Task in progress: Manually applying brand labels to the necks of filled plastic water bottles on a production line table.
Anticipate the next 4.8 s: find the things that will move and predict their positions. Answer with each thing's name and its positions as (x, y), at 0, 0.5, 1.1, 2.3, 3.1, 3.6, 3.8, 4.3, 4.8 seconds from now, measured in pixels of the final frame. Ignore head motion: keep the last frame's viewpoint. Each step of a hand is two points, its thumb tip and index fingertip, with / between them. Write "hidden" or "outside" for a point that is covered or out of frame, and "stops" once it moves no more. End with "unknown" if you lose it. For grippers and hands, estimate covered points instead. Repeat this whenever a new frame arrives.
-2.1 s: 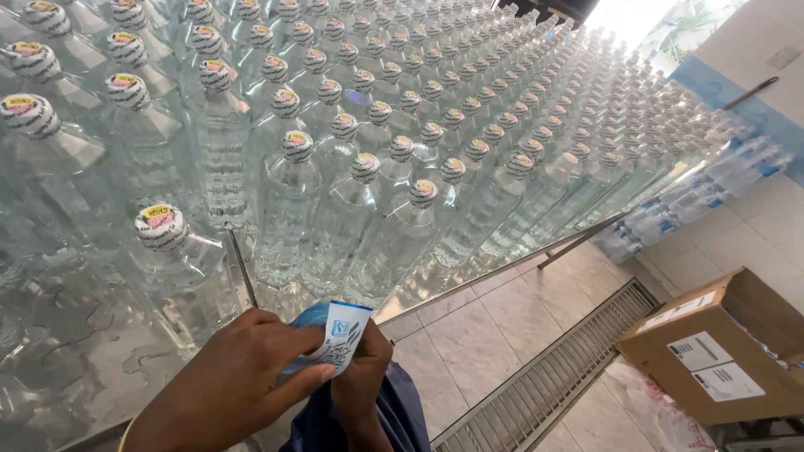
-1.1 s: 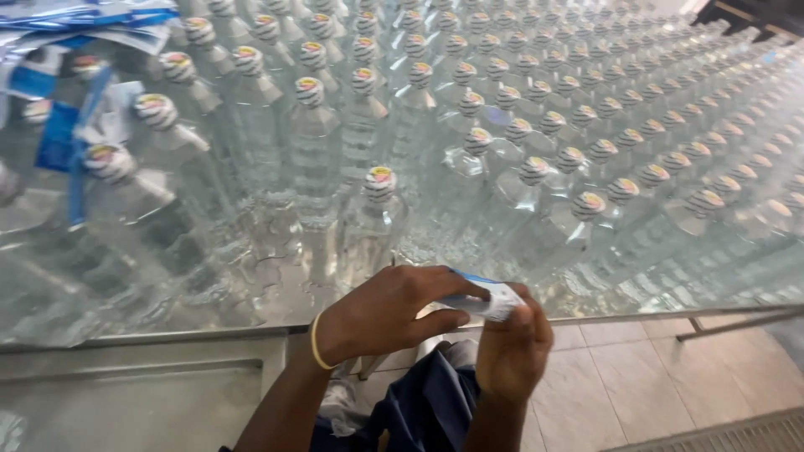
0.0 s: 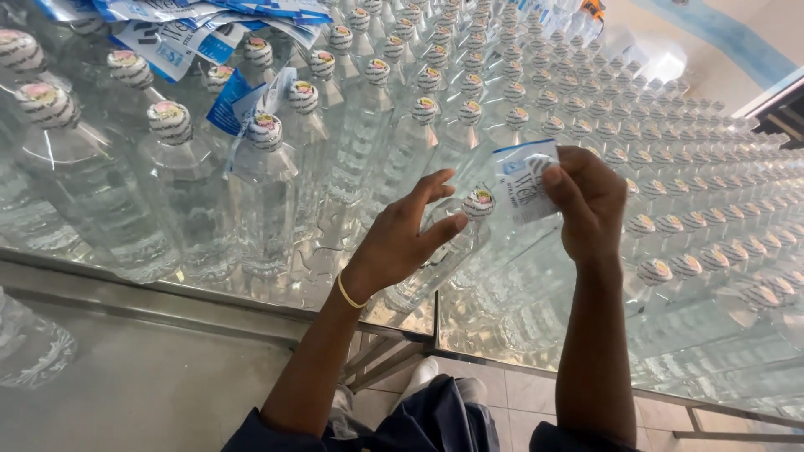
blue and white label sleeve: (528, 180) (455, 186) (466, 209) (464, 229) (459, 229) (456, 232) (455, 232) (452, 236) (449, 240)
left hand: (466, 221)/(450, 174) (455, 204)/(457, 145) (455, 208)/(456, 153) (459, 253)/(452, 185) (453, 251)/(451, 186) (450, 251)/(449, 192) (449, 253)/(448, 199) (444, 257)/(445, 207) (441, 260)/(440, 214)
right hand: (558, 173)/(544, 184) (455, 209)/(475, 210) (517, 202)/(502, 197) (470, 253)/(485, 199) (463, 265)/(505, 199) (466, 265)/(502, 202) (465, 267)/(499, 205) (464, 267)/(495, 208) (461, 273)/(495, 214)

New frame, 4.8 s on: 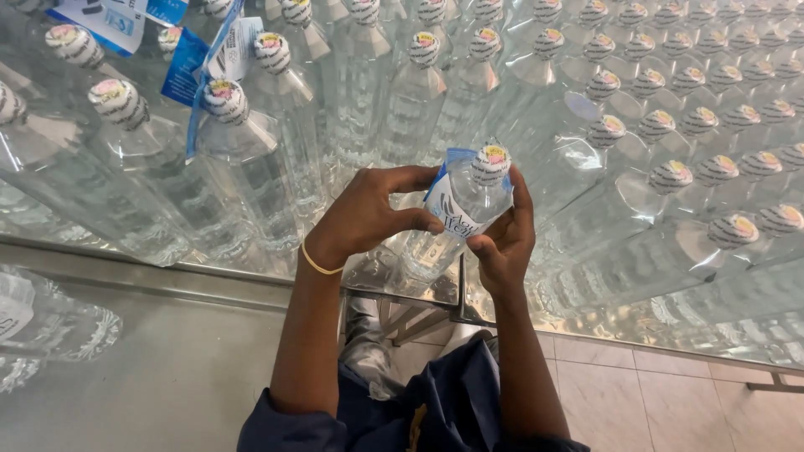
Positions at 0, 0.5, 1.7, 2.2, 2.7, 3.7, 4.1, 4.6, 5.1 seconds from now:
blue and white label sleeve: (462, 205) (459, 212) hidden hidden (401, 174) (449, 216) stops
clear capped water bottle: (455, 220) (456, 221) hidden hidden (401, 173) (449, 211) stops
left hand: (449, 232)/(451, 176) (449, 235)/(452, 184) (340, 215)/(318, 183) (276, 221)/(248, 168) (383, 213)/(382, 136) (451, 239)/(448, 160) (450, 240)/(448, 162) (451, 239)/(447, 163) (449, 219)/(446, 149)

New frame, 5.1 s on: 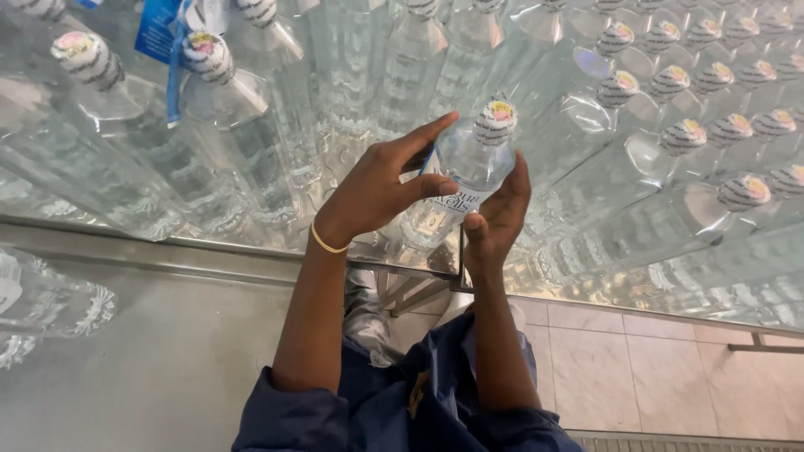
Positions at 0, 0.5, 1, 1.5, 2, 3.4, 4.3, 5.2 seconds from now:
blue and white label sleeve: (457, 192) (456, 187) (461, 190) (456, 190) (454, 182) (451, 185) (451, 190) (347, 202)
clear capped water bottle: (457, 186) (457, 184) (457, 187) (453, 189) (452, 182) (454, 183) (450, 190) (347, 193)
left hand: (462, 189)/(457, 112) (458, 197)/(455, 119) (456, 194)/(453, 124) (446, 212)/(437, 113) (426, 208)/(422, 161) (446, 211)/(419, 153) (469, 219)/(473, 120) (356, 208)/(345, 124)
right hand: (472, 225)/(521, 153) (468, 210)/(500, 157) (466, 213)/(488, 161) (443, 228)/(502, 159) (426, 216)/(467, 173) (426, 218)/(493, 170) (436, 226)/(442, 157) (339, 235)/(346, 160)

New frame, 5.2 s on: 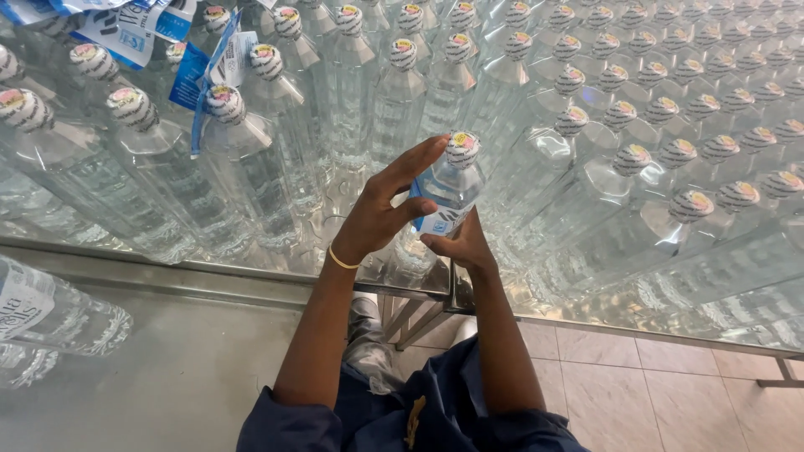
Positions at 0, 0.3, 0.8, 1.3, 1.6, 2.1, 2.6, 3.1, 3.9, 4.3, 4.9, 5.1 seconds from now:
blue and white label sleeve: (437, 211) (535, 230) (396, 262) (39, 291) (49, 264) stops
clear capped water bottle: (438, 205) (538, 228) (401, 254) (44, 292) (55, 269) stops
clear capped water bottle: (394, 113) (394, 113) (394, 113) (394, 113) (394, 113) (394, 113) (513, 137) (535, 200) stops
blue and white label sleeve: (209, 73) (209, 73) (209, 73) (209, 73) (209, 73) (209, 73) (209, 73) (209, 73) (368, 56) (375, 12) (400, 29) (413, 32)
left hand: (448, 209)/(453, 143) (512, 187)/(521, 127) (424, 280)/(371, 205) (57, 270)/outside (67, 237)/outside (437, 186)/(445, 166) (557, 106)/(539, 33) (601, 190)/(606, 83) (368, 83)/(349, 95) (363, 9)/(356, 22) (397, 76)/(333, 67) (400, 91)/(339, 78)
right hand: (423, 241)/(443, 180) (488, 252)/(558, 213) (428, 319)/(475, 243) (454, 301)/(475, 252) (450, 299)/(465, 260) (449, 298)/(459, 266) (459, 290)/(461, 267) (412, 342)/(408, 331) (414, 346)/(410, 336) (397, 351)/(392, 341) (396, 358)/(386, 349) (396, 360)/(386, 350)

